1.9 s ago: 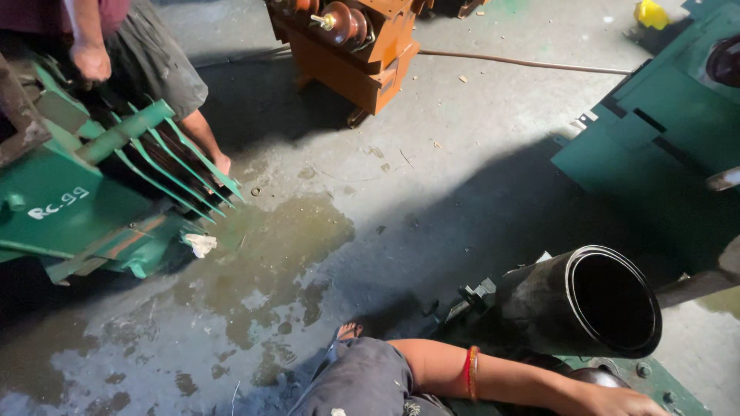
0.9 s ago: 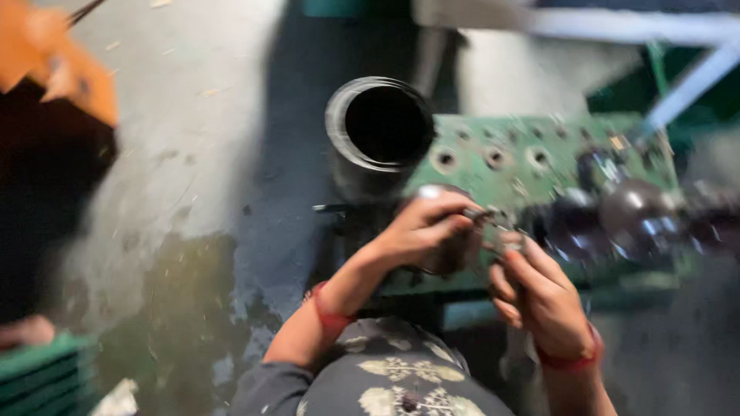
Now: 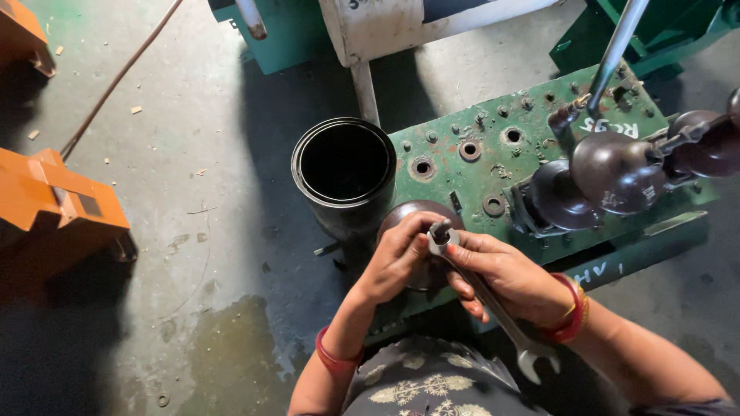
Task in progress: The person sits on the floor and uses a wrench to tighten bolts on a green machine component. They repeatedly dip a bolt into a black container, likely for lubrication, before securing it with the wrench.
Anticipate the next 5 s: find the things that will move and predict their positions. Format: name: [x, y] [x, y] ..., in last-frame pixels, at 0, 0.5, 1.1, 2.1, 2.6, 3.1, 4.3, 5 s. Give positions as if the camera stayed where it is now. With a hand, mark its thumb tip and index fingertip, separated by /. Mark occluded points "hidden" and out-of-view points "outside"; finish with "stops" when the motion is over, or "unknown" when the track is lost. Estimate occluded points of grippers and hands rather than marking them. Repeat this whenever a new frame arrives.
silver double open-ended wrench: [494, 304] [506, 301] [487, 217] [439, 280] [618, 214] [523, 209] [400, 169] [601, 217]
small metal nut on threaded bolt: [439, 236] [437, 237] [437, 233] [441, 222] [437, 216] [445, 217] [434, 205] [443, 204]
left hand: [429, 234]/[445, 226] [429, 235]/[441, 229] [433, 237]/[444, 234] [450, 246]/[449, 221] [442, 233]/[451, 213] [441, 227]/[447, 221] [458, 215]/[455, 199] [455, 218]/[455, 201]
right hand: [455, 243]/[440, 255] [447, 242]/[438, 264] [532, 205]/[533, 185] [418, 387]/[368, 373] [704, 217]/[701, 213] [608, 179]/[585, 184] [366, 127]/[364, 151] [668, 173]/[636, 187]

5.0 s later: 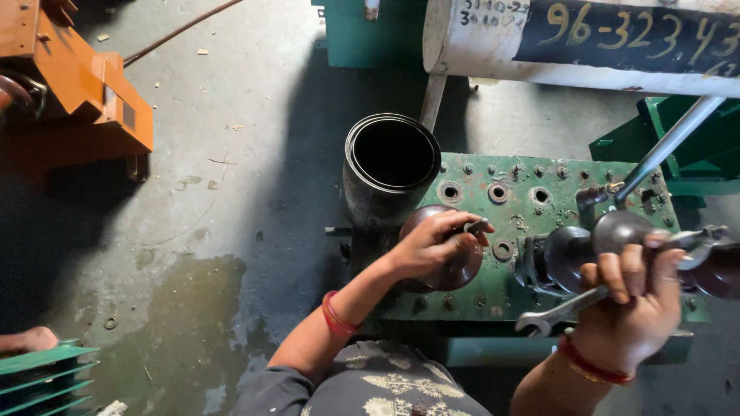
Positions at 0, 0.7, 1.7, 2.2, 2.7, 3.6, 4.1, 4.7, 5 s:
silver double open-ended wrench: [613, 287] [508, 314] [525, 313] [519, 307] [571, 235] [538, 263] [589, 269] [528, 208] [528, 209]
small metal nut on threaded bolt: [472, 228] [463, 224] [466, 233] [470, 230] [473, 229] [475, 234] [482, 237] stops
left hand: [478, 244]/[483, 229] [467, 231]/[473, 224] [473, 241]/[476, 213] [471, 235]/[479, 226] [470, 234]/[478, 219] [476, 243]/[479, 235] [478, 247]/[484, 238] stops
right hand: [686, 267]/[654, 269] [542, 266]/[525, 266] [530, 303]/[509, 308] [529, 295]/[509, 303] [617, 231]/[576, 244] [543, 254]/[528, 250] [586, 246]/[574, 246] [527, 197]/[521, 202] [529, 198]/[522, 207]

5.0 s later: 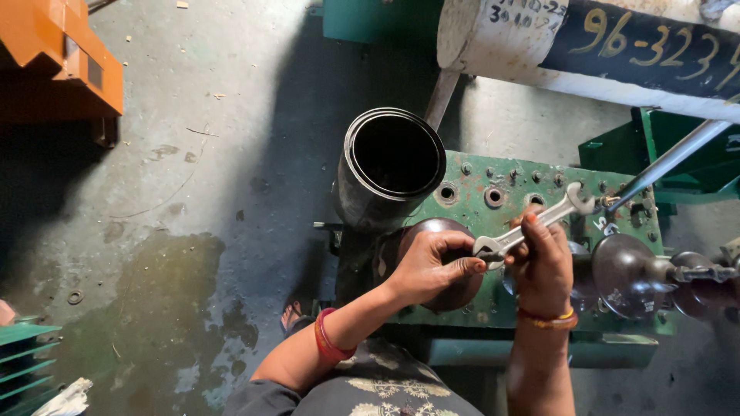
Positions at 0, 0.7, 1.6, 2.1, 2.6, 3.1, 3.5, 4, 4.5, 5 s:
silver double open-ended wrench: [533, 225] [514, 200] [653, 188] [553, 290] [509, 316] [509, 320] [525, 299] [471, 181] [546, 224] [557, 322]
small metal nut on threaded bolt: [484, 253] [480, 252] [474, 244] [471, 245] [469, 249] [468, 253] [467, 252] [468, 247] [460, 246] [472, 245]
left hand: [483, 267]/[484, 257] [482, 272]/[483, 256] [466, 255]/[478, 240] [470, 255]/[477, 241] [468, 254]/[470, 254] [466, 256]/[470, 257] [465, 257]/[468, 258] [472, 260]/[478, 245] [471, 257]/[481, 247] [468, 254]/[480, 242]
right hand: [535, 215]/[527, 223] [509, 194]/[501, 197] [580, 223]/[579, 209] [579, 295]/[571, 287] [529, 324]/[525, 313] [527, 328]/[526, 317] [535, 293]/[528, 282] [468, 186]/[458, 180] [552, 219]/[546, 195] [592, 334]/[565, 322]

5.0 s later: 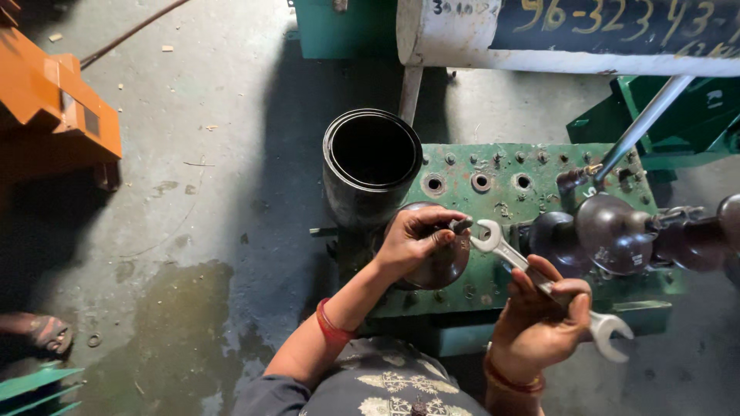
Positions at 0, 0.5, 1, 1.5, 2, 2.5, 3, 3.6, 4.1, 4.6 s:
silver double open-ended wrench: [549, 289] [505, 300] [490, 307] [501, 294] [525, 222] [424, 158] [550, 193] [566, 275] hidden hidden
left hand: [453, 235]/[464, 223] [456, 228]/[464, 234] [456, 228]/[465, 229] [461, 230]/[458, 226] [458, 220]/[453, 223] [470, 232]/[469, 222] [464, 230]/[474, 218] [462, 225]/[474, 216] [457, 193]/[464, 174] [475, 210]/[478, 195]
right hand: [584, 295]/[556, 287] [542, 332]/[515, 302] [514, 344]/[490, 307] [523, 323]/[494, 296] [555, 215]/[528, 216] [419, 148]/[414, 164] [566, 177]/[545, 184] [591, 251]/[566, 262] unknown

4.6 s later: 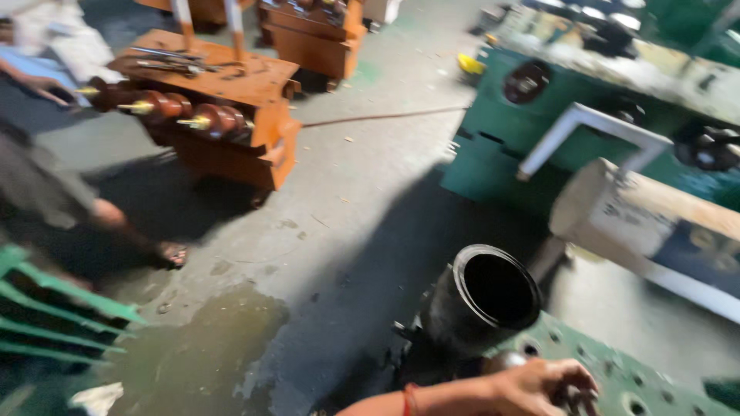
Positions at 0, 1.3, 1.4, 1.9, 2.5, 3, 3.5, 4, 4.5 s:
small metal nut on threaded bolt: hidden [549, 400] [542, 394] [528, 377] [518, 378] [521, 381] [536, 386] [540, 394] [535, 389]
left hand: [587, 411]/[595, 397] [552, 396]/[564, 406] [550, 397]/[555, 403] [530, 377]/[539, 376] [537, 391]/[521, 373] [544, 387]/[525, 365] [543, 387]/[554, 392] outside/[558, 383] [560, 405]/[556, 385]

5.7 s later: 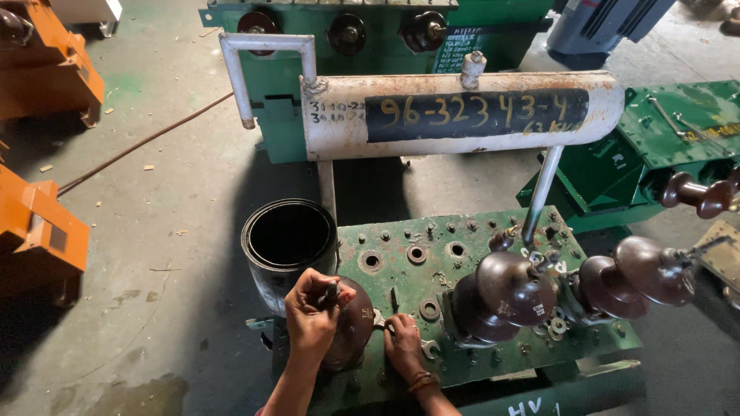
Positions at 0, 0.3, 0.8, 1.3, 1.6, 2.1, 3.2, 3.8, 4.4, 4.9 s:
silver double open-ended wrench: [406, 334] [405, 334] [403, 339] [391, 344] [391, 344] [391, 344] hidden [457, 332] [429, 304] [419, 283]
small metal nut on threaded bolt: [331, 297] [334, 291] [337, 286] [342, 284] [335, 282] hidden [356, 307] [358, 305] [371, 305] [376, 307]
left hand: [347, 287]/[340, 284] [333, 296]/[350, 288] [340, 291]/[341, 273] [350, 283]/[355, 277] [368, 298]/[347, 274] [376, 313]/[358, 292] [359, 327]/[359, 303] [352, 321]/[359, 302] [352, 312]/[368, 306] [358, 313]/[369, 324]
right hand: [374, 316]/[377, 304] [374, 314]/[376, 303] [370, 318]/[372, 305] [396, 282]/[397, 264] [346, 290]/[353, 269] [364, 306]/[369, 290] [366, 320]/[372, 310] [465, 314]/[466, 308] [439, 292]/[444, 290] [424, 270]/[428, 264]

